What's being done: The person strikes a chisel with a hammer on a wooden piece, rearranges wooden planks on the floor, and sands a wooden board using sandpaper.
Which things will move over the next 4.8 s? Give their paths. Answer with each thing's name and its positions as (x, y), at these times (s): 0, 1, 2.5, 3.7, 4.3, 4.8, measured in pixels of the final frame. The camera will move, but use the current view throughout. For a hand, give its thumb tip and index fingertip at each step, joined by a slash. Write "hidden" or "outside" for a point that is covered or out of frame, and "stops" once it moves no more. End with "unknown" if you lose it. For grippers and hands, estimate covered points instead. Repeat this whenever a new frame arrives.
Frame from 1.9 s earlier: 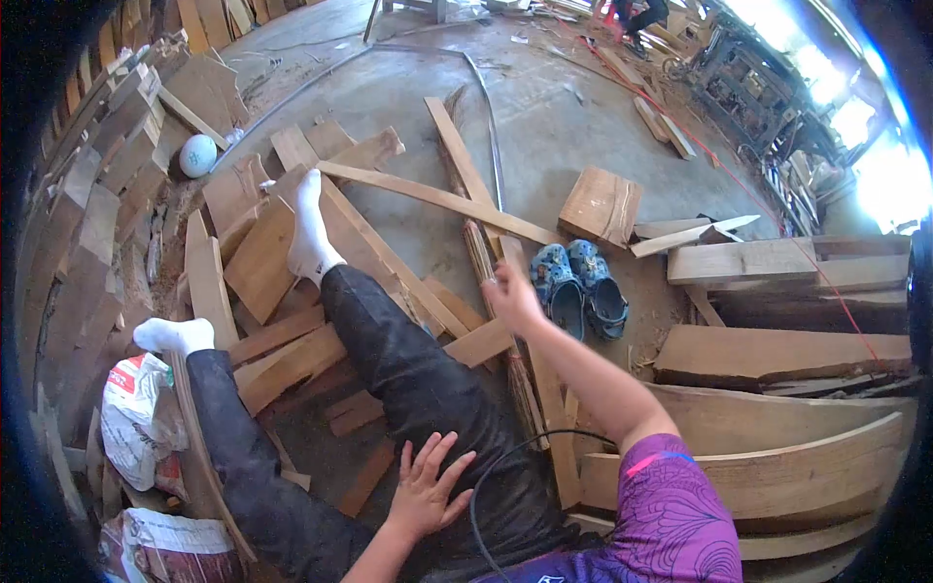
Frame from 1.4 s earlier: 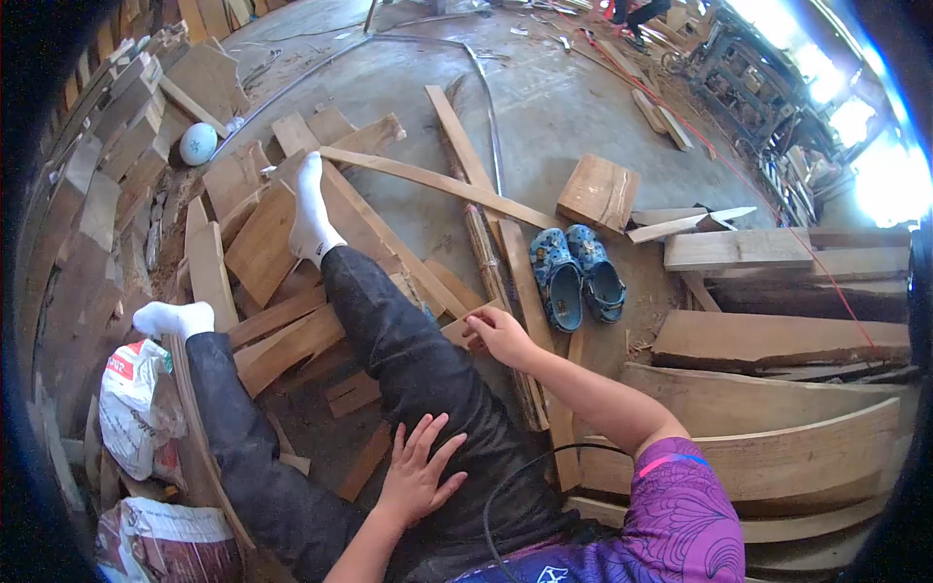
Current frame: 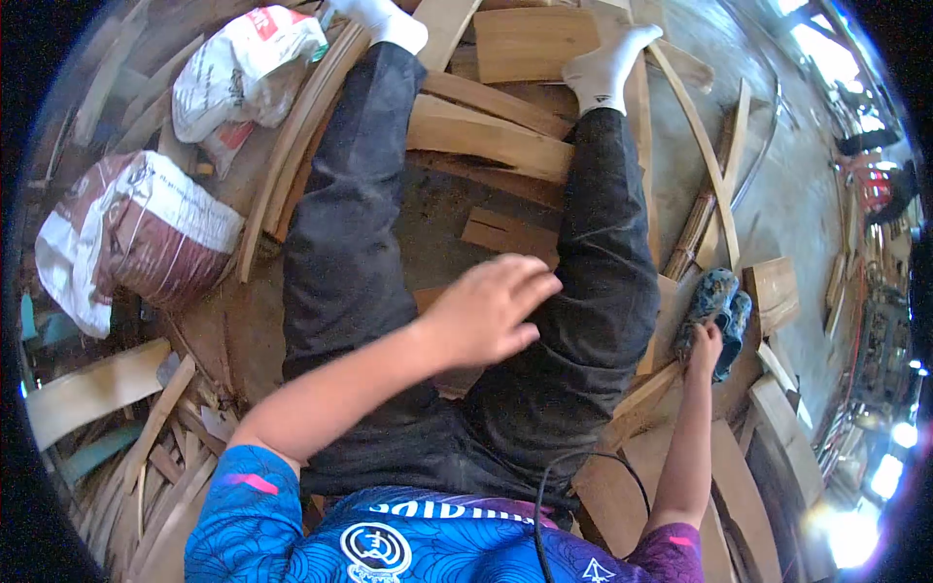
long narrow wooden slat: (641, 396) (660, 188) (642, 236) (837, 296) (782, 345) (546, 175)
left hand: (528, 337)/(548, 288) (530, 247)/(532, 234) (247, 359)/(227, 308) (316, 294)/(312, 275) (521, 277)/(526, 257) (299, 267)/(301, 249)
right hand: (694, 324)/(698, 318) (651, 293)/(680, 269) (645, 325)/(678, 302) (726, 348)/(734, 336) (693, 363)/(740, 346) (498, 178)/(522, 119)

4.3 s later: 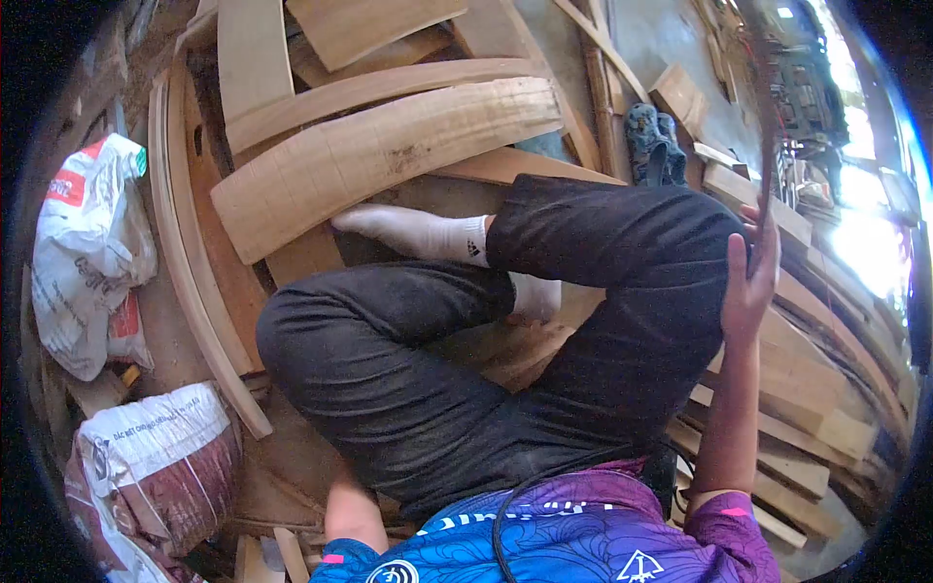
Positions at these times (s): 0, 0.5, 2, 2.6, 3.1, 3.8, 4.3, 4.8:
long narrow wooden slat: (767, 175) (483, 119) (423, 131) (441, 133) (452, 125) stops
blue sandpaper sheet: (542, 146) (542, 146) (542, 146) (705, 160) (801, 223) (777, 286) (784, 378) (785, 367)
left hand: (512, 223)/(503, 202) (309, 377)/(294, 361) (375, 191)/(344, 154) (384, 233)/(362, 176) (396, 290)/(376, 252) (408, 292)/(393, 274) (425, 299)/(411, 287) (717, 437)/(696, 358)
right hand: (743, 232)/(760, 202) (470, 154)/(472, 82) (549, 141)/(555, 144) (734, 186)/(741, 178) (812, 241)/(820, 221) (797, 293)/(779, 280) (808, 376)/(820, 354) (811, 362)/(819, 342)

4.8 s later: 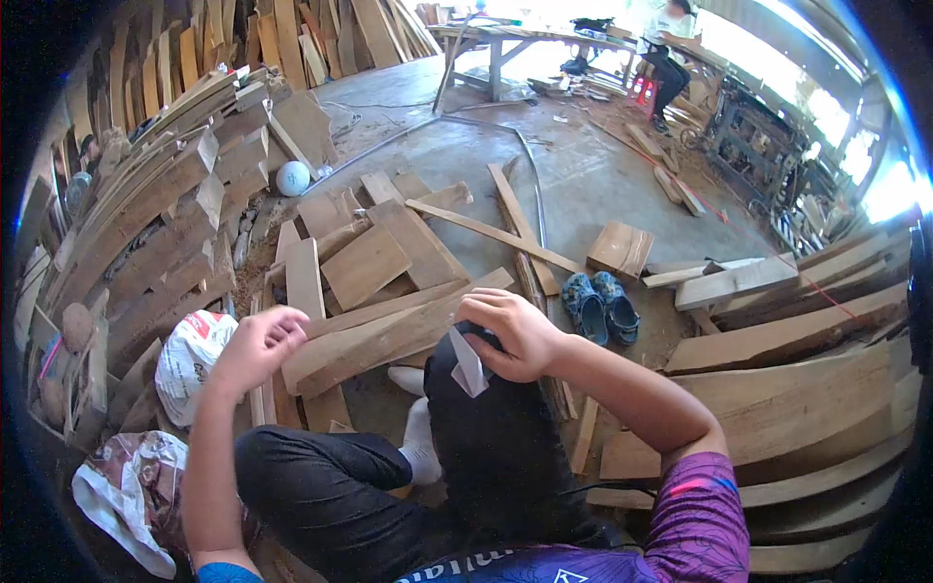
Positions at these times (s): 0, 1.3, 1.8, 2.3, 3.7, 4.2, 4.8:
long narrow wooden slat: (408, 334) (408, 334) (398, 337) (410, 374) (420, 367) (409, 376) (406, 375)
blue sandpaper sheet: (466, 361) (461, 258) (435, 265) (393, 353) (396, 373) (394, 373) (435, 316)
left hand: (303, 340)/(304, 327) (264, 395)/(264, 387) (320, 382)/(319, 354) (372, 419)/(354, 391) (379, 419)/(361, 404) (374, 421)/(358, 405) (371, 421)/(355, 407)
right hand: (469, 341)/(468, 325) (460, 246)/(461, 280) (428, 247)/(441, 273) (394, 365)/(396, 322) (425, 368)/(399, 362) (423, 374)/(396, 364) (441, 339)/(424, 322)

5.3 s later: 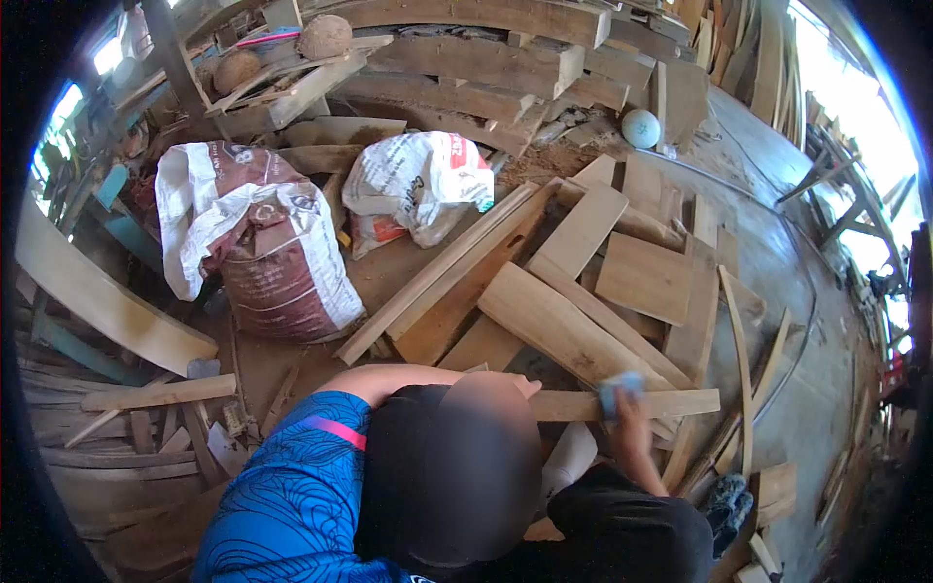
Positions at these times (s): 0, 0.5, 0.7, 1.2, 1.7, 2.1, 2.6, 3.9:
long narrow wooden slat: (583, 405) (599, 403) (596, 402) (606, 403) (619, 453) hidden (640, 366) (704, 393)
blue sandpaper sheet: (621, 394) (572, 411) (652, 402) (658, 414) (724, 441) (676, 475) (753, 384) (599, 379)
left hand: (529, 425)/(529, 392) (527, 425)/(529, 390) (525, 424)/(525, 390) (515, 418)/(510, 387) (474, 353)/(484, 295) (357, 347)/(349, 266) (516, 372)/(508, 320) (570, 341)/(561, 346)
right hand: (614, 423)/(613, 394) (593, 439)/(580, 410) (641, 426)/(644, 399) (656, 437)/(656, 410) (744, 444)/(742, 428) (696, 490)/(694, 472) (749, 414)/(759, 387) (596, 419)/(604, 378)

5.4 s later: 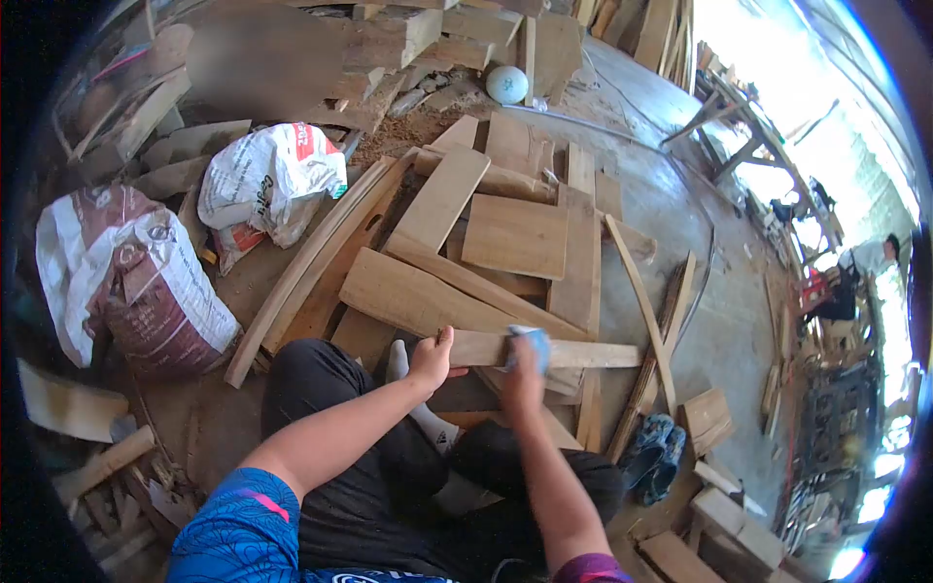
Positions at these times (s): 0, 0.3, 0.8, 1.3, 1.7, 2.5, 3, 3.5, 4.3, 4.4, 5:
blue sandpaper sheet: (528, 348) (537, 349) (509, 334) (556, 349) (531, 338) (534, 340) (544, 341) (537, 347) (546, 357) (493, 361) (527, 366)
left hand: (446, 324)/(456, 343) (444, 328)/(456, 347) (451, 327)/(461, 356) (465, 345)/(460, 343) (469, 353)/(464, 349) (471, 354)/(465, 346) (467, 356)/(455, 348) (449, 330)/(451, 338) (435, 349)/(440, 361) (438, 342)/(439, 354) (434, 390)/(422, 354)
right hand: (504, 368)/(509, 338) (517, 371)/(516, 343) (496, 371)/(498, 339) (529, 360)/(527, 340) (532, 359)/(531, 340) (541, 356)/(536, 337) (547, 356)/(545, 338) (517, 372)/(517, 342) (511, 378)/(512, 348) (481, 389)/(475, 358) (504, 384)/(505, 361)

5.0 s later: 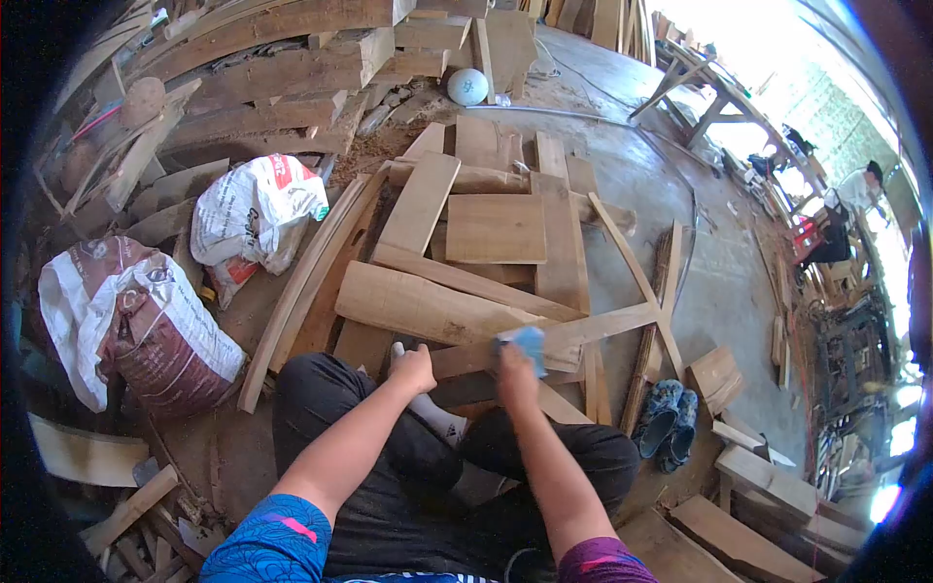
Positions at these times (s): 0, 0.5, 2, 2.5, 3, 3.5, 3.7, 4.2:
long narrow wooden slat: (536, 340) (531, 348) (436, 428) (427, 409) (427, 411) (423, 413) (420, 417) (411, 424)
blue sandpaper sheet: (523, 348) (485, 348) (535, 362) (535, 343) (552, 332) (511, 338) (545, 335) (551, 342)
left hand: (437, 384)/(420, 352) (435, 390)/(433, 361) (409, 465)/(409, 413) (399, 448)/(401, 395) (403, 448)/(404, 396) (404, 449)/(405, 398) (404, 450)/(404, 400) (399, 452)/(394, 403)
right hand: (504, 370)/(501, 347) (478, 374)/(478, 350) (505, 365)/(508, 369) (508, 348)/(511, 346) (531, 337)/(529, 328) (498, 349)/(499, 349) (523, 343)/(520, 345) (529, 344)/(527, 344)

